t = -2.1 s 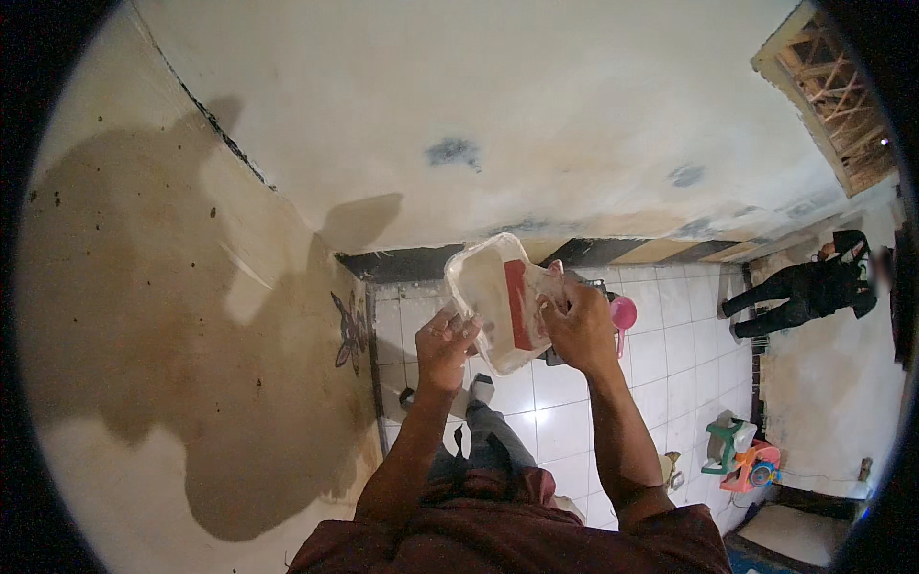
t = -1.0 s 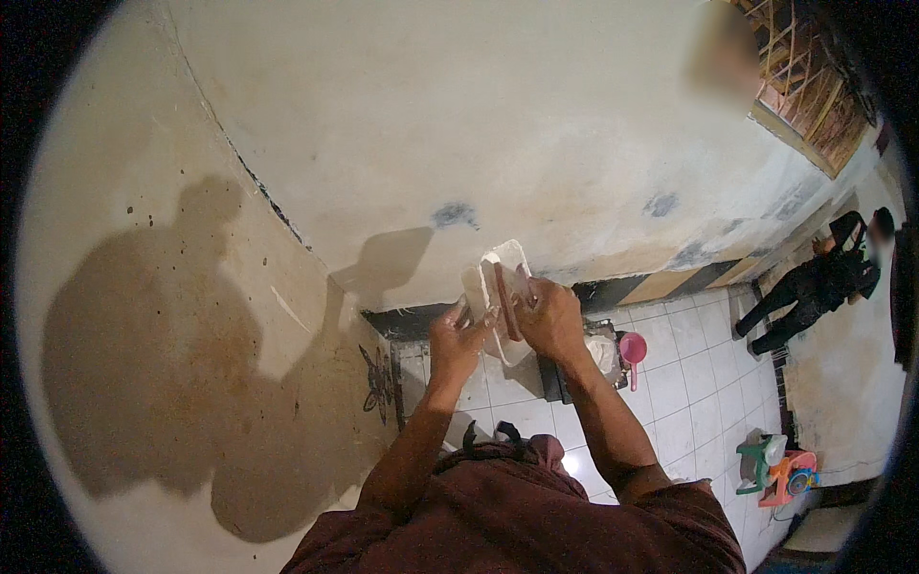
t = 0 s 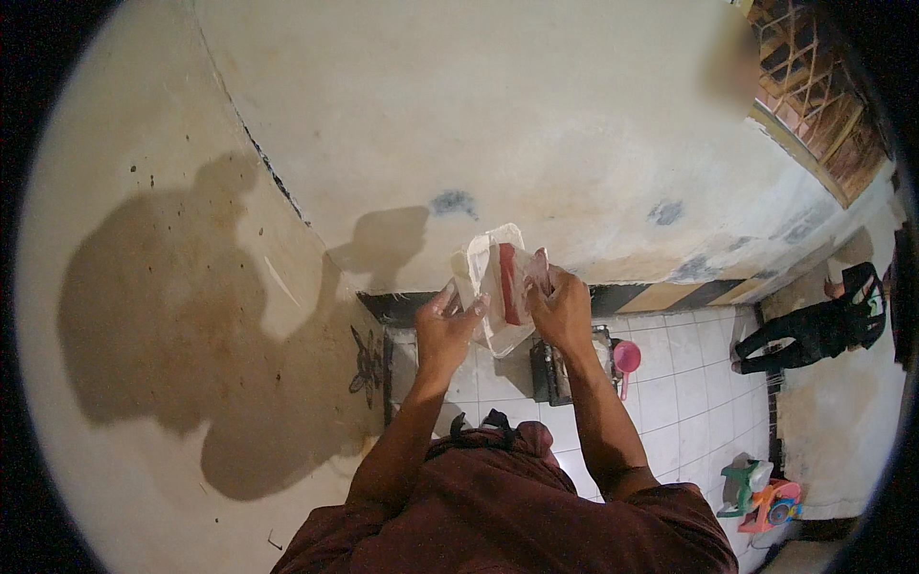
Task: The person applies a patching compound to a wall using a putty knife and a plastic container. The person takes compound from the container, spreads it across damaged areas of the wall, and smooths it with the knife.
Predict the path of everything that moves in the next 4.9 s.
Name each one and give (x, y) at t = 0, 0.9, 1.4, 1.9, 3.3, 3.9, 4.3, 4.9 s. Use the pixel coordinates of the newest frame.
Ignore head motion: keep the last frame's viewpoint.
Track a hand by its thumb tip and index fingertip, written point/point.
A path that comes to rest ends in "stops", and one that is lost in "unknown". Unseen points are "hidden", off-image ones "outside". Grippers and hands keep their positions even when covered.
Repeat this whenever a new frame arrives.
translucent white plastic container: (497, 290) (461, 290) (420, 333) (394, 329) (424, 390) (429, 379) stops
red putty knife: (523, 284) (538, 264) (464, 246) (463, 209) (456, 212) (511, 225) (476, 216) (515, 192)
left hand: (484, 301)/(473, 280) (441, 299)/(437, 293) (403, 344)/(401, 345) (378, 339)/(376, 347) (413, 411)/(400, 398) (417, 404)/(407, 389) (407, 387)/(409, 384) (411, 390)/(413, 387)
right hand: (533, 282)/(541, 287) (554, 273)/(546, 264) (470, 250)/(463, 247) (471, 207)/(468, 205) (482, 242)/(466, 237) (528, 249)/(515, 240) (491, 226)/(492, 220) (529, 207)/(538, 209)

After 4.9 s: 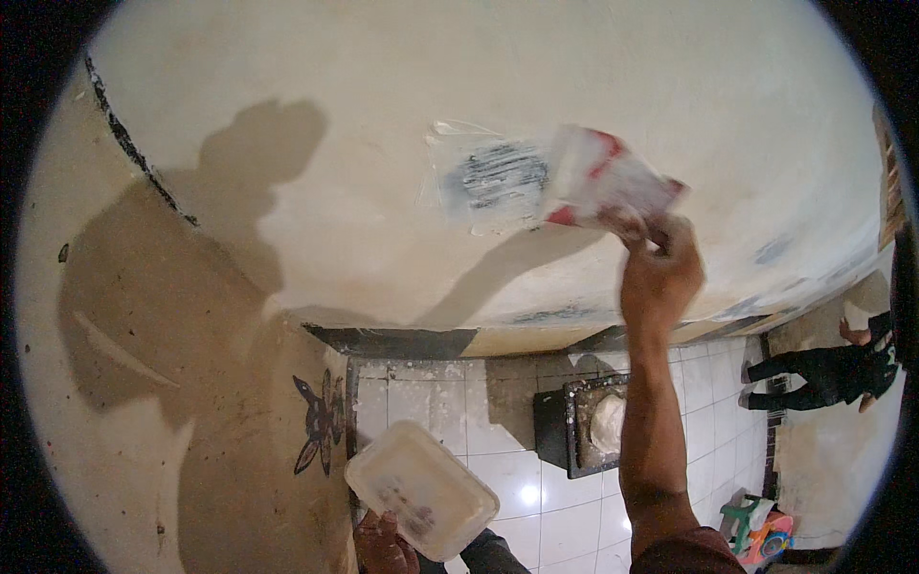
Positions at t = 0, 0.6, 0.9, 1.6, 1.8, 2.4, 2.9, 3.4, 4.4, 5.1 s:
translucent white plastic container: (422, 491) (420, 493) (420, 497) (421, 500) (421, 495) (420, 491) (409, 495) (412, 488) (404, 487) (315, 484)
red putty knife: (606, 182) (493, 248) (527, 230) (570, 183) (569, 169) (397, 250) (537, 193) (375, 247) (493, 264) (511, 249)
left hand: (386, 507)/(387, 495) (376, 515)/(382, 502) (395, 523)/(386, 500) (395, 535)/(381, 515) (401, 531)/(385, 515) (396, 528)/(387, 507) (392, 532)/(377, 516) (397, 528)/(381, 515) (377, 524)/(366, 507) (267, 518)/(287, 495)
right hand: (634, 217)/(649, 222) (525, 321)/(500, 292) (538, 293)/(503, 264) (586, 242)/(548, 227) (595, 225)/(563, 211) (464, 324)/(437, 300) (587, 241)/(534, 236) (453, 300)/(424, 295) (498, 320)/(492, 300) (507, 246)/(524, 246)

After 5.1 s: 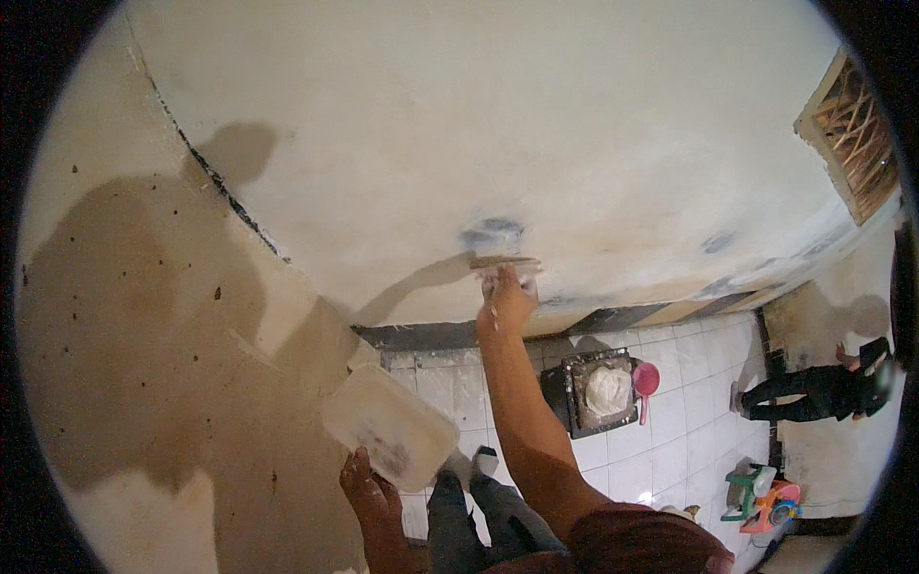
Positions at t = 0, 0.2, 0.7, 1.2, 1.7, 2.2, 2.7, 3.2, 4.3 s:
translucent white plastic container: (391, 426) (385, 427) (372, 438) (372, 440) (418, 444) (424, 455) (428, 458) (439, 461) (447, 457)
red putty knife: (507, 267) (512, 240) (511, 277) (507, 270) (504, 248) (504, 240) (471, 262) (547, 234) (597, 264)
left hand: (360, 452)/(369, 439) (352, 451)/(361, 437) (340, 463)/(346, 446) (339, 466)/(343, 450) (394, 468)/(392, 456) (413, 478)/(392, 466) (418, 486)/(402, 473) (429, 490)/(410, 480) (431, 490)/(414, 475)
right hand: (504, 265)/(515, 264) (490, 228)/(502, 244) (498, 269)/(515, 270) (470, 293)/(482, 301) (498, 284)/(499, 286) (497, 277)/(491, 265) (497, 298)/(495, 299) (566, 262)/(539, 254) (609, 288)/(588, 280)

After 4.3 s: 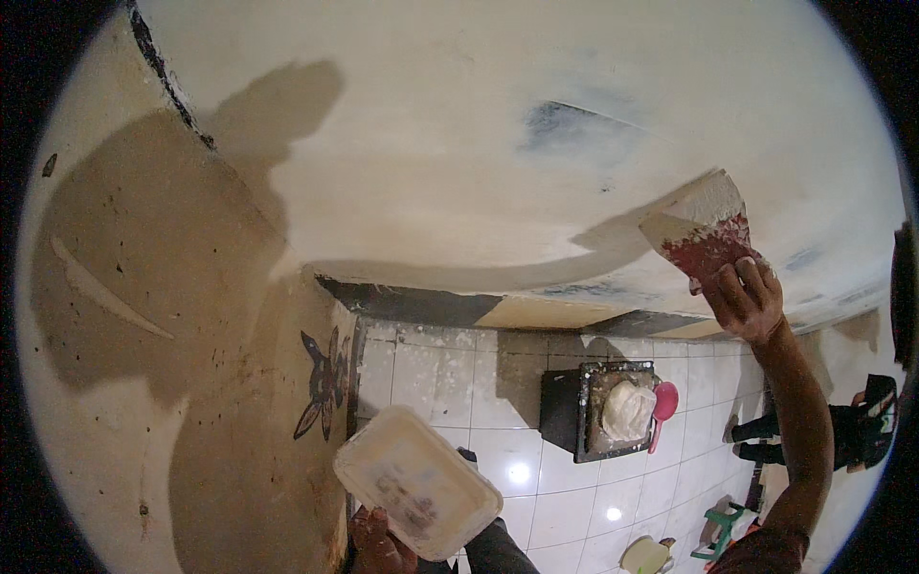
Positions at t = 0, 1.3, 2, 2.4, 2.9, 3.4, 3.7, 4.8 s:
translucent white plastic container: (418, 482) (391, 488) (373, 487) (373, 489) (381, 486) (389, 481) (395, 482) (400, 490)
red putty knife: (702, 231) (516, 204) (485, 156) (574, 135) (564, 162) (571, 211) (588, 123) (504, 269)
left hand: (390, 525)/(368, 500) (387, 522)/(350, 501) (358, 518)/(334, 491) (361, 525)/(336, 499) (363, 531)/(329, 506) (374, 522)/(341, 497) (384, 521)/(347, 498) (381, 530)/(357, 501)
right hand: (708, 271)/(691, 251) (503, 249)/(502, 247) (443, 206)/(447, 205) (548, 211)/(547, 218) (549, 233)/(545, 224) (563, 255)/(557, 244) (567, 215)/(576, 202) (495, 315)/(490, 298)

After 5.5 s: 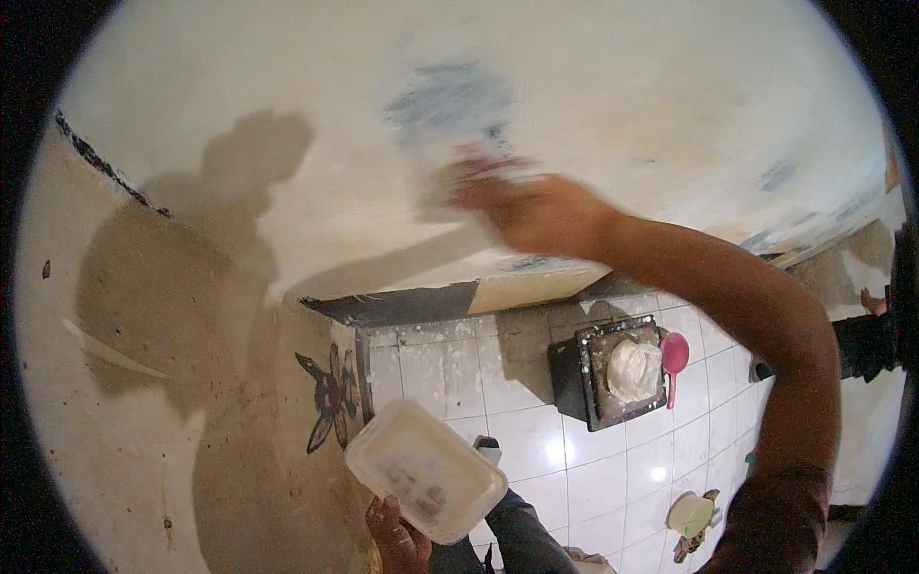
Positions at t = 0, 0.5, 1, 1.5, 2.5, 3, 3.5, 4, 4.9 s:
translucent white plastic container: (425, 471) (406, 465) (390, 470) (395, 465) (396, 463) (395, 466) (401, 468) (386, 478) (389, 496)
red putty knife: (462, 172) (689, 187) (386, 222) (484, 152) (380, 251) (509, 222) (503, 207) (470, 260) (635, 215)
left hand: (390, 498)/(385, 477) (370, 492)/(366, 472) (358, 499)/(348, 474) (362, 489)/(362, 471) (363, 488)/(363, 470) (359, 491)/(362, 472) (361, 493)/(365, 474) (352, 505)/(356, 481) (343, 530)/(350, 501)
right hand: (498, 217)/(463, 205) (662, 218)/(659, 241) (379, 284)/(372, 266) (486, 202)/(471, 194) (378, 316)/(374, 313) (510, 262)/(505, 258) (514, 256)/(505, 256) (517, 323)/(481, 309) (683, 257)/(687, 251)

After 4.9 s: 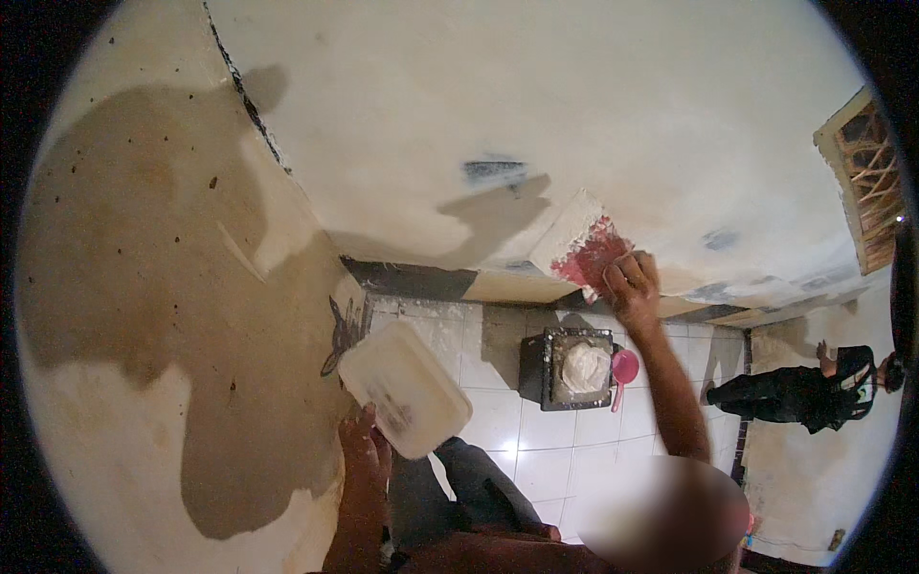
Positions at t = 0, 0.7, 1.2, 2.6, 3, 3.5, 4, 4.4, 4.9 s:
translucent white plastic container: (405, 389) (380, 400) (350, 374) (358, 372) (353, 368) (348, 378) (351, 374) (434, 375) (428, 397)
red putty knife: (582, 247) (473, 241) (482, 158) (532, 235) (566, 121) (466, 221) (599, 69) (545, 347) (516, 234)
left hand: (371, 407)/(374, 393) (348, 430)/(346, 407) (304, 396)/(318, 381) (311, 389)/(325, 373) (310, 387)/(324, 377) (304, 398)/(316, 383) (306, 393)/(323, 381) (390, 387)/(403, 376) (394, 415)/(403, 400)
right hand: (607, 275)/(608, 272) (476, 256)/(474, 251) (495, 145)/(493, 145) (545, 231)/(533, 234) (583, 118)/(563, 116) (472, 218)/(465, 220) (648, 79)/(634, 76) (561, 392)/(558, 336) (520, 235)/(510, 232)

